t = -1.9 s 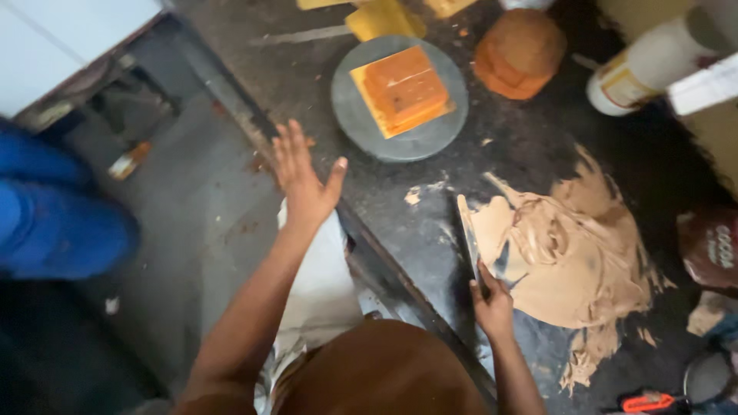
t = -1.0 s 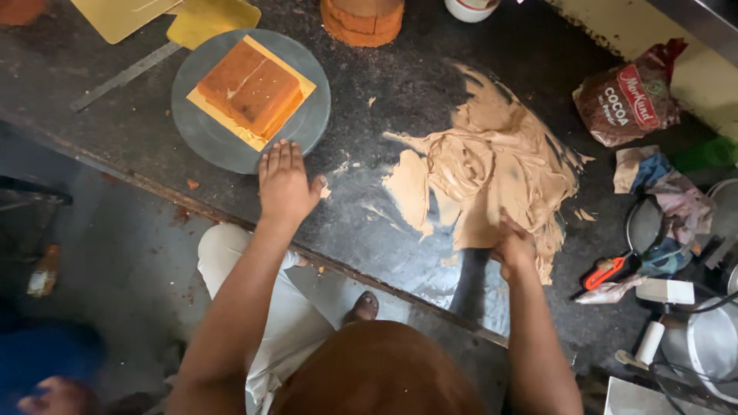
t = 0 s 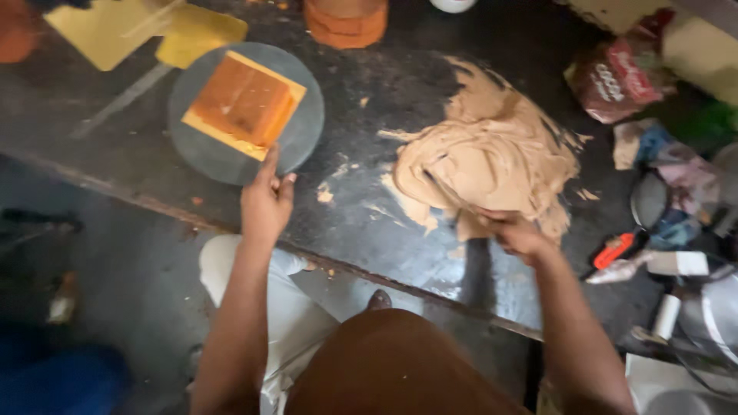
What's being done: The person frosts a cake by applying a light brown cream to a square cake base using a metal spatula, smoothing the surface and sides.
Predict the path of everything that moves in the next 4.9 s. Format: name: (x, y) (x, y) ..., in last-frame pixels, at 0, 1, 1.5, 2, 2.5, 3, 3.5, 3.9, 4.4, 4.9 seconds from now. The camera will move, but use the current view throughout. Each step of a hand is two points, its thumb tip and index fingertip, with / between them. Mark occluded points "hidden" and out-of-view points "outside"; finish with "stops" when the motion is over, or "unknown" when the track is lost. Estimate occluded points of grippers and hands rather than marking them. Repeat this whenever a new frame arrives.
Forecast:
metal icing spatula: (467, 205) (480, 195) (432, 219) (461, 215) (510, 206) (455, 191) (479, 218) (459, 255) (391, 230) (530, 213)
left hand: (289, 181)/(272, 149) (320, 177)/(300, 145) (317, 175)/(298, 149) (282, 182)/(287, 153) (305, 187)/(289, 156) (291, 177)/(279, 168) (310, 179)/(287, 153) (321, 192)/(305, 161) (311, 189)/(296, 161) (316, 188)/(303, 160)
right hand: (487, 229)/(478, 221) (480, 208)/(475, 205) (448, 235)/(444, 223) (461, 247)/(460, 217) (499, 209)/(499, 199) (462, 202)/(462, 200) (489, 253)/(488, 228) (463, 289)/(473, 263) (401, 247)/(397, 223) (546, 235)/(546, 215)

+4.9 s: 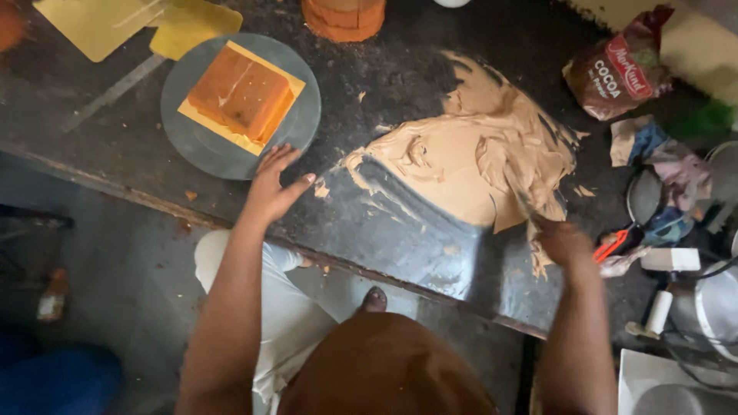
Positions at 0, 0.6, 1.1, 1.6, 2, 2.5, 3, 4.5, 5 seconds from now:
metal icing spatula: (525, 207) (421, 193) (502, 212) (473, 180) (373, 188) (462, 214) (459, 221) (413, 231) (466, 183)
left hand: (311, 180)/(297, 151) (309, 173)/(295, 147) (305, 172)/(290, 148) (318, 175)/(303, 146) (316, 173)/(302, 148) (316, 168)/(301, 144) (305, 170)/(290, 151) (306, 172)/(287, 146) (426, 237)/(424, 245)
right hand: (540, 229)/(540, 209) (424, 219)/(429, 189) (498, 223)/(494, 198) (460, 191)/(468, 167) (395, 216)/(388, 187) (481, 240)/(476, 238) (464, 240)/(473, 229) (429, 261)/(425, 244) (448, 217)/(445, 218)

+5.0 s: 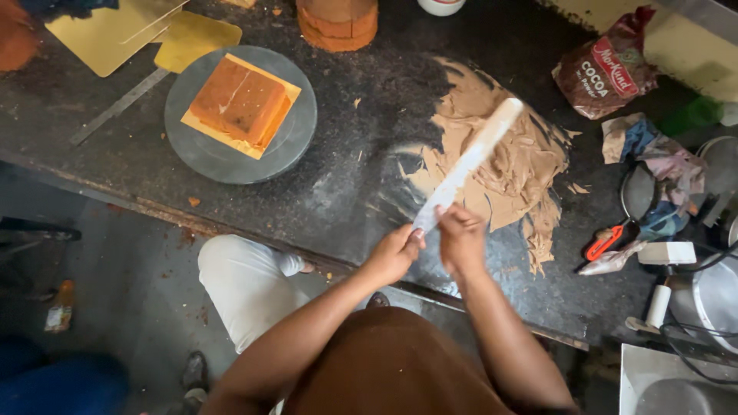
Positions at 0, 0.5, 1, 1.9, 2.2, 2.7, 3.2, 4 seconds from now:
metal icing spatula: (455, 179) (450, 203) (461, 194) (419, 202) (418, 193) (398, 186) (430, 203) (394, 168)
left hand: (418, 232)/(418, 241) (397, 261)/(394, 266) (413, 241)/(409, 252) (385, 248)/(379, 253) (385, 237)/(378, 243) (376, 232)/(372, 238) (400, 252)/(398, 268) (359, 215)/(358, 229)
right hand: (439, 212)/(437, 214) (540, 205)/(536, 196) (435, 216)/(433, 210) (430, 230)/(423, 204) (437, 226)/(456, 182) (461, 225)/(424, 204) (419, 241)/(416, 239) (431, 199)/(427, 176)

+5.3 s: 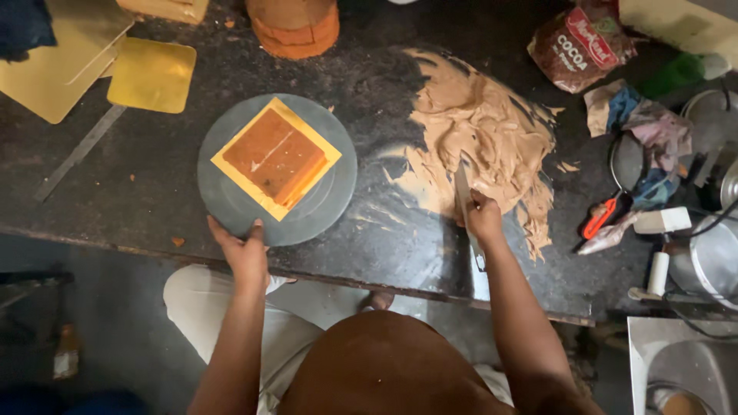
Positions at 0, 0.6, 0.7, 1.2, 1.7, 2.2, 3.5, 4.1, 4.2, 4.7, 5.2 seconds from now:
metal icing spatula: (466, 205) (423, 183) (417, 178) (445, 200) (373, 208) (419, 232) (403, 198) (401, 197) (399, 199) (404, 228) (411, 205)
left hand: (259, 218)/(209, 209) (303, 211)/(220, 173) (302, 206)/(217, 171) (303, 197)/(224, 169) (306, 196)/(226, 172) (305, 196)/(229, 170) (306, 198)/(232, 173) (303, 198)/(232, 167) (302, 199)/(232, 166) (302, 200)/(234, 167) (308, 190)/(240, 173)
right hand: (468, 200)/(463, 194) (430, 186)/(420, 176) (427, 182)/(413, 175) (452, 225)/(456, 211) (396, 237)/(389, 223) (431, 254)/(424, 238) (410, 217)/(398, 186) (419, 227)/(408, 205) (415, 229)/(399, 208) (416, 246)/(412, 225) (418, 231)/(421, 203)

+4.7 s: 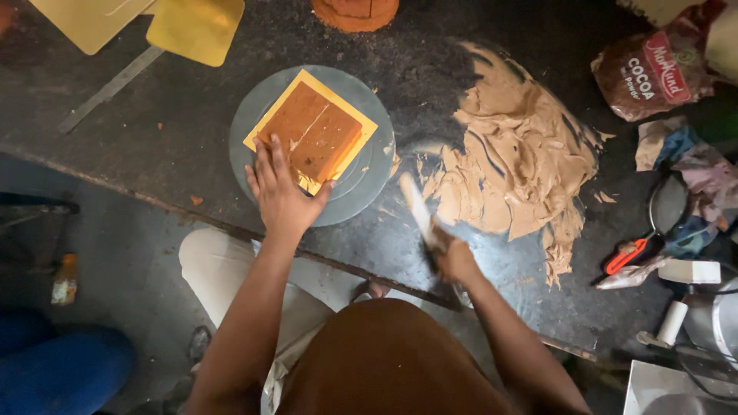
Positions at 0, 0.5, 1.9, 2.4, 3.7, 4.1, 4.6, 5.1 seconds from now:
metal icing spatula: (427, 227) (436, 205) (476, 208) (446, 189) (507, 210) (476, 193) (526, 250) (396, 220)
round grey cake turntable: (311, 145) (312, 143) (302, 124) stops
square cake on a gold board: (310, 131) (307, 129) (297, 111) stops
left hand: (333, 182)/(271, 136) (342, 173)/(277, 144) (363, 179)/(311, 131) (360, 180)/(310, 128) (272, 170)/(224, 161) (261, 161)/(216, 143) stops
right hand: (436, 248)/(435, 226) (439, 232)/(447, 204) (483, 232)/(484, 222) (451, 216)/(454, 191) (503, 242)/(502, 218) (469, 220)/(476, 212) (528, 280)/(530, 253) (406, 240)/(406, 210)

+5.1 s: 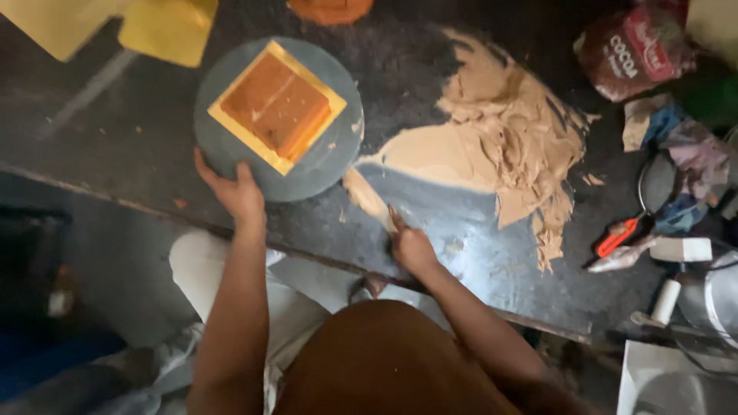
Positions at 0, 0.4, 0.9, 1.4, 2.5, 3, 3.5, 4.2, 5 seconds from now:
metal icing spatula: (383, 213) (475, 181) (446, 173) (464, 202) (385, 229) (439, 197) (462, 205) (396, 277) (462, 210)
square cake on a gold board: (277, 106) (279, 103) (279, 103) (281, 108) (276, 107) (275, 109) (278, 107) (271, 94) (259, 103)
left hand: (241, 165)/(195, 148) (310, 207)/(326, 203) (217, 170)/(185, 170) (230, 153)/(201, 146) (224, 154)/(194, 147) (223, 153)/(193, 147) (231, 158)/(201, 154) (222, 145)/(196, 141) (401, 232)/(399, 215)
right hand: (394, 233)/(393, 202) (482, 204)/(485, 197) (445, 201)/(447, 197) (460, 234)/(456, 214) (401, 242)/(399, 213) (457, 215)/(453, 207) (458, 230)/(468, 205) (414, 291)/(402, 277) (437, 233)/(444, 212)

